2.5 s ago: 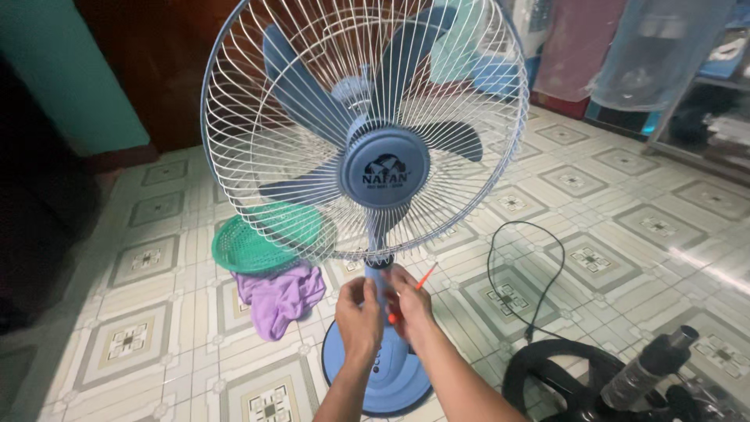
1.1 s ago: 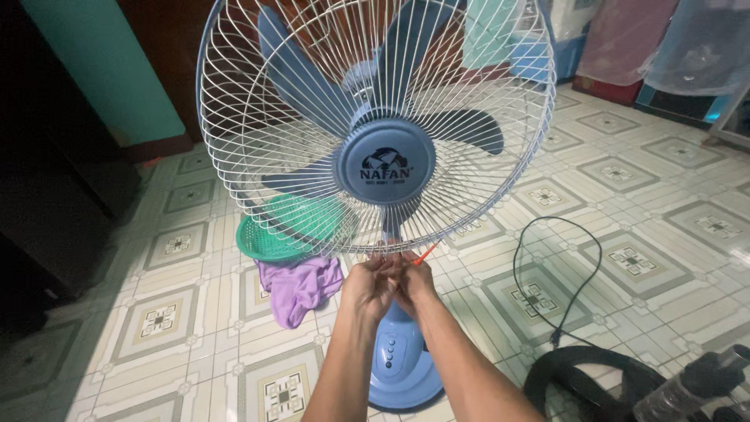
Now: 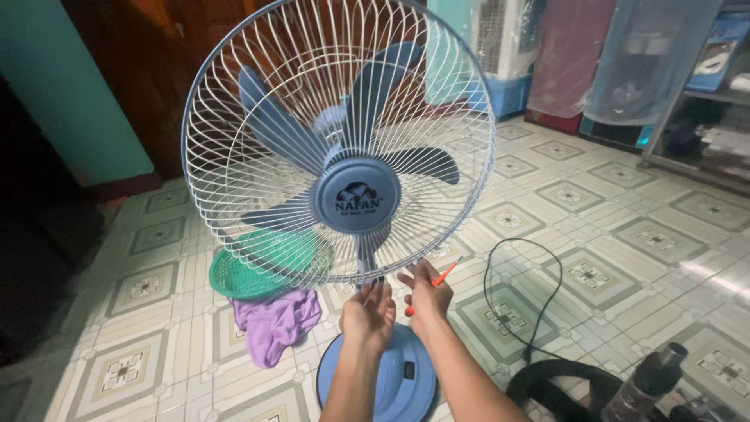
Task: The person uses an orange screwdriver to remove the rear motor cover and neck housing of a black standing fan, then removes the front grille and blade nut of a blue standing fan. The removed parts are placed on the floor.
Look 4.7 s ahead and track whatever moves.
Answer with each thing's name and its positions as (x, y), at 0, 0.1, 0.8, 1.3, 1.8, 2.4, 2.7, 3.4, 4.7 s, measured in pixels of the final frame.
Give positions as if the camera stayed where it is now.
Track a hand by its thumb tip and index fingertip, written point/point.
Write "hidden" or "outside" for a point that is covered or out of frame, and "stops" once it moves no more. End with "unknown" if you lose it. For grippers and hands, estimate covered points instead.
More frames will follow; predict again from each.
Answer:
orange screwdriver: (435, 285) (438, 282) (456, 255) (453, 256) (456, 257) (481, 234) (482, 217) (482, 216) (492, 198)
white wire front grille: (356, 196) (352, 195) (337, 200) (338, 205) (336, 205) (332, 202) (329, 200) (327, 208) (324, 231)
left hand: (362, 293)/(371, 285) (368, 288)/(376, 282) (410, 255)/(418, 247) (409, 269)/(415, 258) (407, 265)/(410, 251) (405, 271)/(413, 262) (415, 261)/(422, 260) (462, 259)/(462, 244) (466, 230)/(462, 210)
right hand: (419, 266)/(417, 260) (423, 262)/(423, 256) (435, 249)/(431, 241) (431, 252)/(429, 238) (436, 254)/(431, 240) (464, 219)/(456, 211) (466, 205)/(460, 195) (461, 205)/(452, 205) (470, 187)/(461, 189)

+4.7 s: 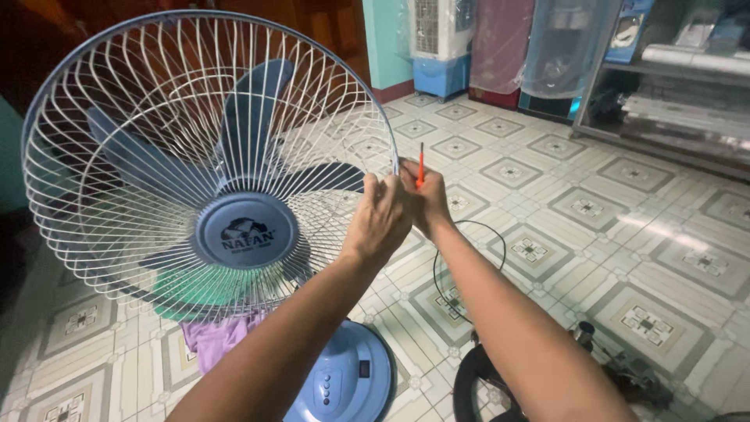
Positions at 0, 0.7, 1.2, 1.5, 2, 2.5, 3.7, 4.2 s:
orange screwdriver: (421, 178) (446, 187) (449, 227) (444, 307) (437, 386) (416, 404) (305, 416) outside
white wire front grille: (246, 232) (281, 287) (282, 301) (294, 393) (313, 414) outside outside outside
left hand: (397, 214)/(391, 194) (428, 235)/(432, 194) (264, 259)/(230, 224) (132, 330)/(115, 345) outside outside outside outside
right hand: (398, 169)/(390, 172) (430, 174)/(423, 211) (429, 209)/(430, 248) (429, 272)/(426, 319) (421, 349)/(413, 366) (393, 405)/(401, 378) outside/(298, 404) outside/(298, 411)

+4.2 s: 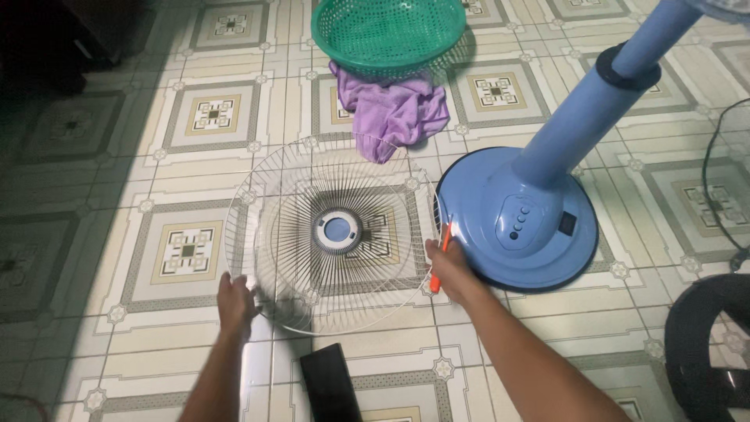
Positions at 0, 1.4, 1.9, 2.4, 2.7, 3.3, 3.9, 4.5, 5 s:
orange screwdriver: (442, 253) (566, 215) outside hidden hidden hidden outside hidden outside
white wire front grille: (337, 231) (386, 267) stops
left hand: (241, 282)/(230, 274) (369, 279)/(351, 261) (723, 17)/outside unknown
right hand: (427, 243)/(439, 235) (557, 204)/(547, 202) outside unknown

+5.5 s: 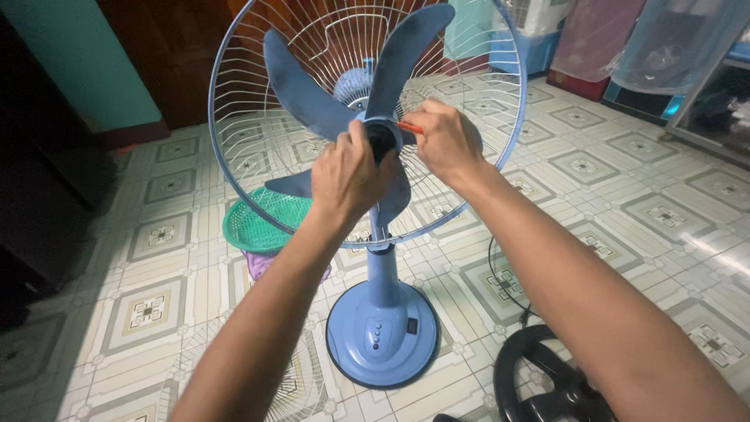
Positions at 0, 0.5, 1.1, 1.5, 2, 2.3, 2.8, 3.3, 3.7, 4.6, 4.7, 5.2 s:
orange screwdriver: (410, 127) (408, 134) (411, 143) (414, 167) (411, 184) (414, 183) (411, 177) (418, 176) (420, 178) (413, 188) stops
black blade nut: (379, 141) (372, 137) (378, 133) (381, 149) (379, 160) (377, 160) (370, 163) (376, 159) stops
blue five-blade fan propeller: (377, 136) (371, 134) (377, 132) (380, 144) (377, 155) (375, 155) (370, 156) (375, 154) stops
left hand: (386, 156)/(362, 139) (386, 166)/(386, 150) (393, 147)/(376, 138) (391, 160)/(376, 153) (382, 176)/(379, 167) (379, 185)/(384, 165) (355, 160)/(398, 168) (387, 177)/(363, 175) (369, 155)/(399, 169) (384, 158)/(373, 180) (390, 158)/(366, 173) (364, 153)/(385, 173)
right hand: (416, 124)/(401, 123) (417, 133)/(400, 126) (420, 140)/(404, 130) (424, 163)/(408, 145) (423, 173)/(408, 161) (420, 169)/(404, 157) (413, 170)/(404, 157) (413, 169)/(405, 160) (408, 172)/(406, 171) (404, 175)/(405, 183) (401, 177)/(404, 185) (406, 174)/(403, 173)

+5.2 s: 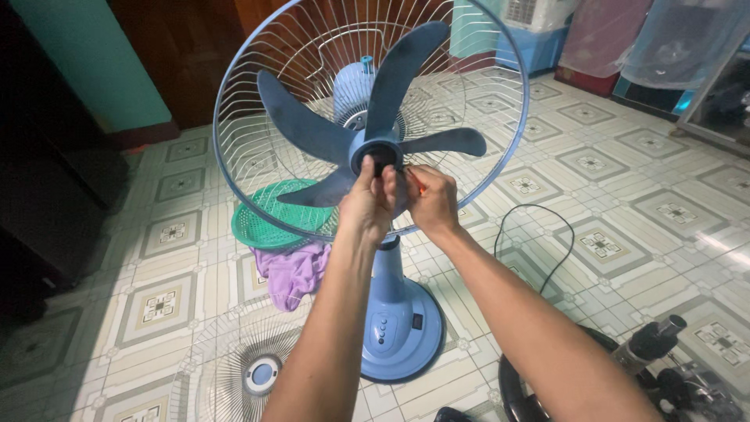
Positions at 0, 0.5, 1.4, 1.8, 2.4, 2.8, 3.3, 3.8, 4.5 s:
left hand: (365, 153)/(386, 173) (368, 158)/(399, 182) (367, 157)/(400, 172) (389, 172)/(369, 173) (365, 158)/(400, 165) (387, 171)/(374, 174) (357, 166)/(386, 182) (369, 147)/(376, 164) (389, 186)/(396, 162)

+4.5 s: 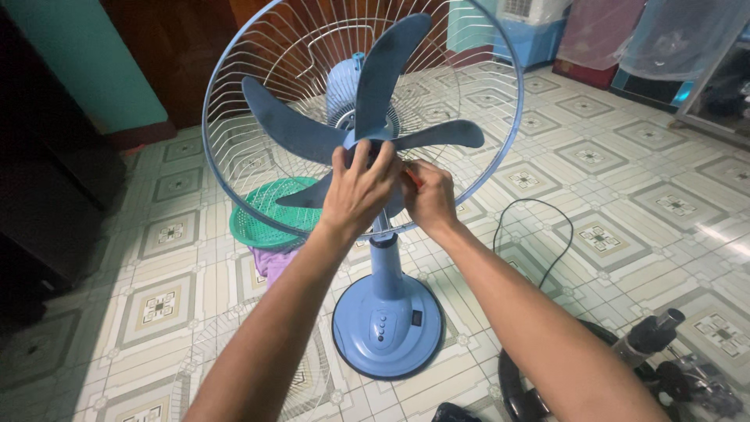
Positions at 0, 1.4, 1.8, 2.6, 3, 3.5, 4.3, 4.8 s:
orange screwdriver: (414, 177) (411, 175) (415, 176) (401, 207) (328, 236) (281, 308) (289, 370) (287, 384)
black blade nut: (370, 152) (372, 155) (374, 160) (327, 196) (272, 230) (240, 326) (263, 386) (263, 396)
left hand: (385, 181)/(392, 157) (380, 191)/(382, 175) (377, 197)/(375, 190) (351, 202)/(318, 182) (287, 236)/(267, 242) (252, 336)/(226, 324) (242, 383)/(222, 364) (232, 381)/(212, 365)
right hand: (404, 173)/(401, 173) (402, 170)/(399, 170) (402, 167)/(402, 169) (379, 192)/(375, 185) (301, 231)/(299, 224) (255, 324)/(260, 324) (282, 387)/(286, 384) (287, 397)/(289, 395)

